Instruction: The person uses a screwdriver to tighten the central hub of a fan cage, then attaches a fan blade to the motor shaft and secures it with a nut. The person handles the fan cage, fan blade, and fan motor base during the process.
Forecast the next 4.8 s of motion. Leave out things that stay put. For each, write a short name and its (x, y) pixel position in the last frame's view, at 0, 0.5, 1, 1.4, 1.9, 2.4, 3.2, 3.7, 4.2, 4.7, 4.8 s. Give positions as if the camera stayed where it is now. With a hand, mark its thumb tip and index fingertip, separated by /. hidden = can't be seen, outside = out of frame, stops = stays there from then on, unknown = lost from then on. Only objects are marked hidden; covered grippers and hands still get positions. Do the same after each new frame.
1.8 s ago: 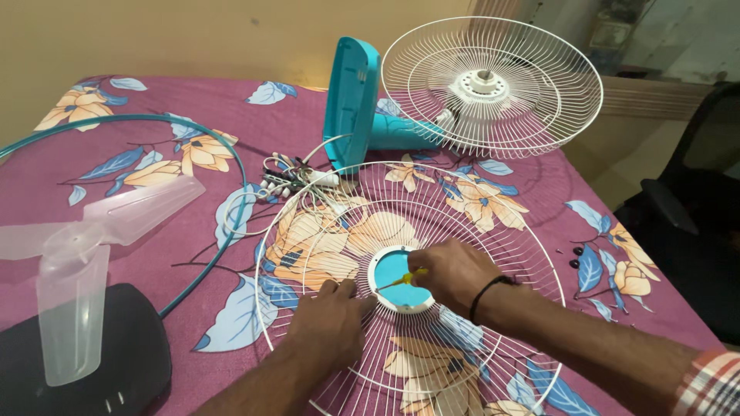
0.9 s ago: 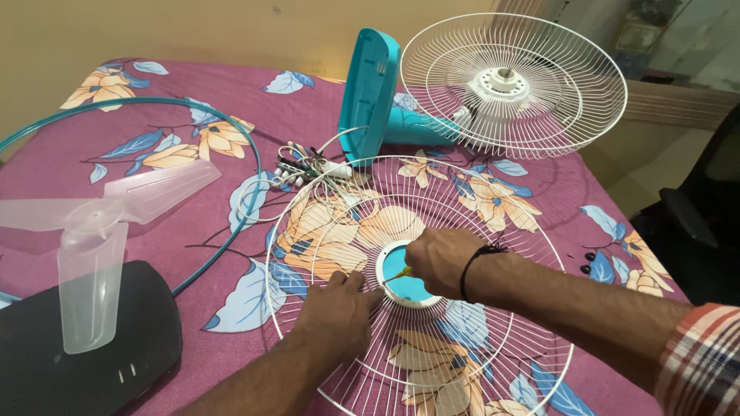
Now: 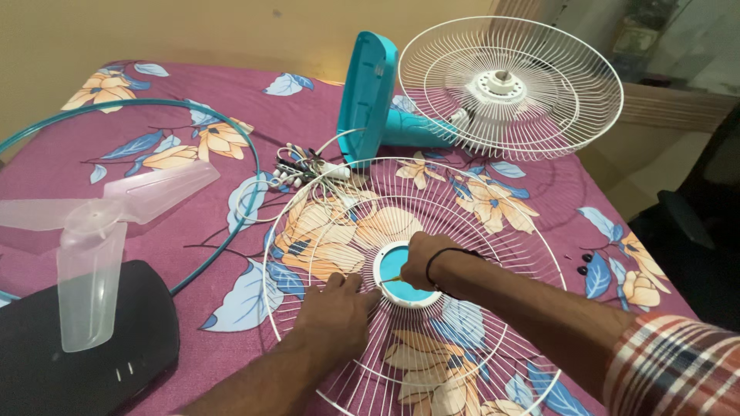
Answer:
yellow-handled screwdriver: (399, 277) (428, 294) (471, 268) (494, 265) (509, 282) (494, 286) (487, 256) (486, 259) (467, 246) stops
left hand: (359, 324)/(374, 297) (366, 326)/(380, 275) (368, 311)/(380, 276) (397, 306)/(384, 264) (450, 318)/(432, 274) (433, 322)/(435, 289) (453, 326)/(447, 278) (448, 322)/(449, 283) (442, 318)/(449, 281) stops
right hand: (412, 279)/(425, 264) (434, 299)/(431, 313) (481, 281)/(472, 271) (512, 273)/(502, 265) (524, 289)/(515, 280) (508, 289)/(499, 278) (508, 261)/(486, 249) (502, 260)/(483, 251) (481, 235)/(470, 240) (472, 233)/(482, 251) (476, 237)/(486, 257)

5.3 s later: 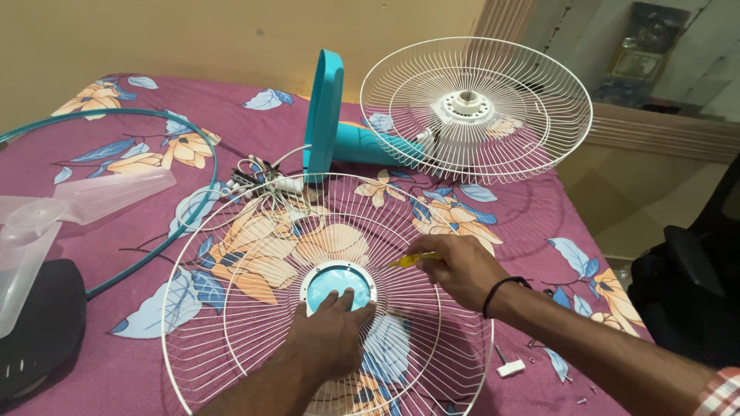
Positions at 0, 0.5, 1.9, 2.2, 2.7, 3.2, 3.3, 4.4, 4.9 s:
yellow-handled screwdriver: (409, 260) (403, 271) (383, 274) (393, 274) (402, 274) (401, 274) (400, 274) (382, 266) (407, 277)
right hand: (424, 265)/(413, 252) (412, 276)/(403, 263) (386, 259)/(403, 264) (399, 254)/(418, 258) (412, 274)/(406, 262) (414, 274)/(406, 267) (414, 275)/(406, 269) (380, 249)/(399, 255) (417, 264)/(415, 287)

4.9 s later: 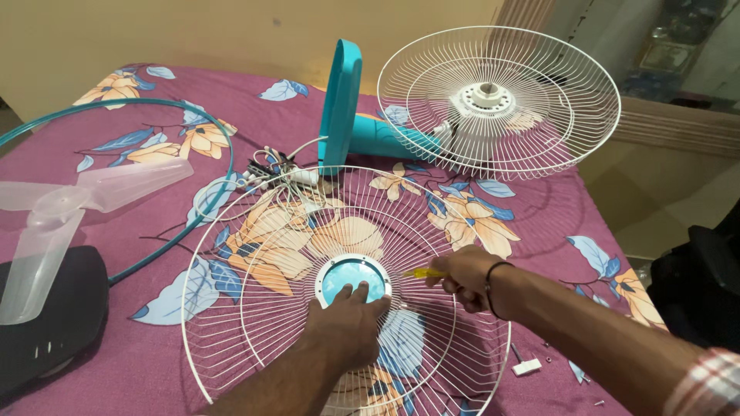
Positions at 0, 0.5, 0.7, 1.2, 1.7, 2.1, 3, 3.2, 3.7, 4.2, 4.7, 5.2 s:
yellow-handled screwdriver: (423, 273) (419, 275) (418, 272) (418, 270) (407, 267) (400, 265) (413, 268) (418, 269) (417, 267) (401, 262) (403, 258) (417, 269)
right hand: (434, 260)/(431, 282) (427, 273)/(425, 271) (427, 269)/(424, 264) (429, 268)/(425, 266) (415, 260)/(423, 266) (400, 249)/(418, 259) (422, 265)/(421, 262) (427, 268)/(425, 264) (426, 268)/(423, 260) (410, 252)/(413, 256) (406, 249)/(411, 252) (425, 266)/(432, 278)

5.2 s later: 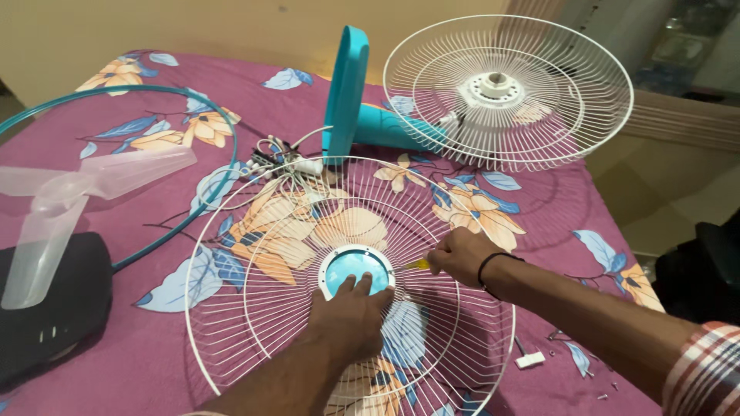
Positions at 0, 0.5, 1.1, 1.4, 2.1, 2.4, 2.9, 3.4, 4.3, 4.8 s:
yellow-handled screwdriver: (422, 263) (420, 261) (409, 260) (401, 264) (423, 267) (427, 269) (416, 263) (439, 253) (431, 265) (428, 265)
left hand: (369, 325)/(390, 289) (365, 330)/(387, 289) (373, 321)/(385, 285) (353, 289)/(339, 252) (363, 329)/(310, 275) (362, 333)/(309, 278) (357, 333)/(309, 277) (344, 334)/(311, 274) (338, 337)/(312, 280) (346, 331)/(317, 273)
right hand: (430, 260)/(437, 273) (431, 262)/(427, 255) (417, 255)/(420, 255) (406, 262)/(426, 258) (426, 262)/(434, 278) (436, 271)/(438, 270) (431, 260)/(432, 260) (453, 255)/(442, 245) (443, 263)/(438, 260) (440, 265)/(434, 260)

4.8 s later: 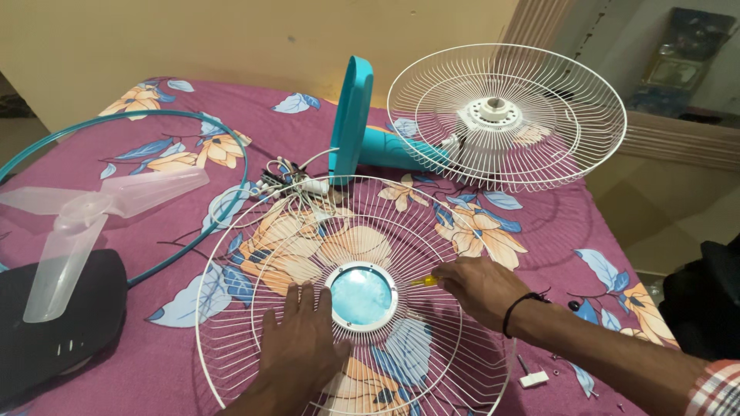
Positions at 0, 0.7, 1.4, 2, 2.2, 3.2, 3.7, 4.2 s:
white wire fan grille with blue center cap: (361, 296) (360, 297) (361, 298) (361, 295) (363, 294) (363, 297) (332, 300) (327, 316)
yellow-handled screwdriver: (429, 281) (411, 276) (405, 278) (423, 290) (442, 290) (466, 298) (462, 343) (445, 318)
left hand: (349, 345)/(321, 288) (340, 349)/(312, 296) (347, 341)/(321, 286) (344, 345)/(318, 291) (326, 328)/(302, 273) (233, 343)/(235, 345) (194, 348)/(164, 345) (290, 300)/(282, 282)
right hand: (440, 281)/(435, 276) (426, 272)/(431, 272) (405, 270)/(420, 260) (424, 282)/(432, 304) (452, 292)/(446, 305) (470, 311)/(465, 311) (463, 360)/(458, 353) (450, 337)/(446, 329)

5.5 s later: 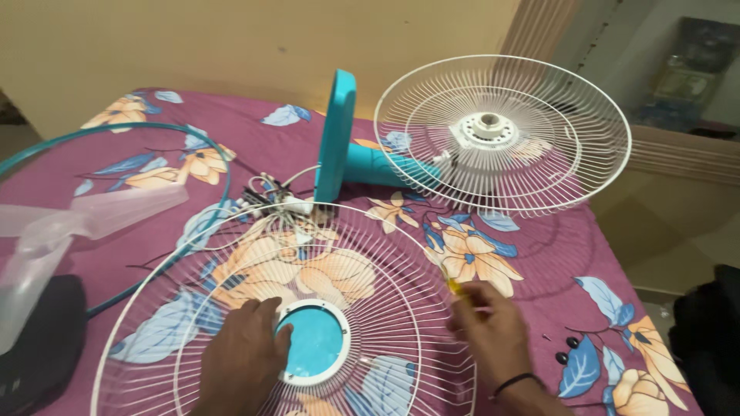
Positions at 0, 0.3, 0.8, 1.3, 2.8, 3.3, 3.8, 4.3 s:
white wire fan grille with blue center cap: (310, 341) (321, 339) (320, 342) (318, 338) (237, 216) (209, 242) (165, 213) (184, 179)
yellow-handled screwdriver: (454, 287) (528, 308) (502, 338) stops
left hand: (289, 329)/(278, 299) (309, 345)/(300, 311) (345, 360)/(335, 319) (229, 384)/(193, 338) (103, 286)/(127, 292) (86, 309)/(91, 313) (28, 296)/(59, 300) (11, 271)/(14, 287)
right hand: (456, 302)/(456, 293) (528, 323)/(534, 319) (523, 349)/(528, 340) (451, 363)/(446, 373) (309, 309)/(315, 318) (291, 324)/(293, 337) (257, 289)/(271, 308) (282, 252)/(280, 272)

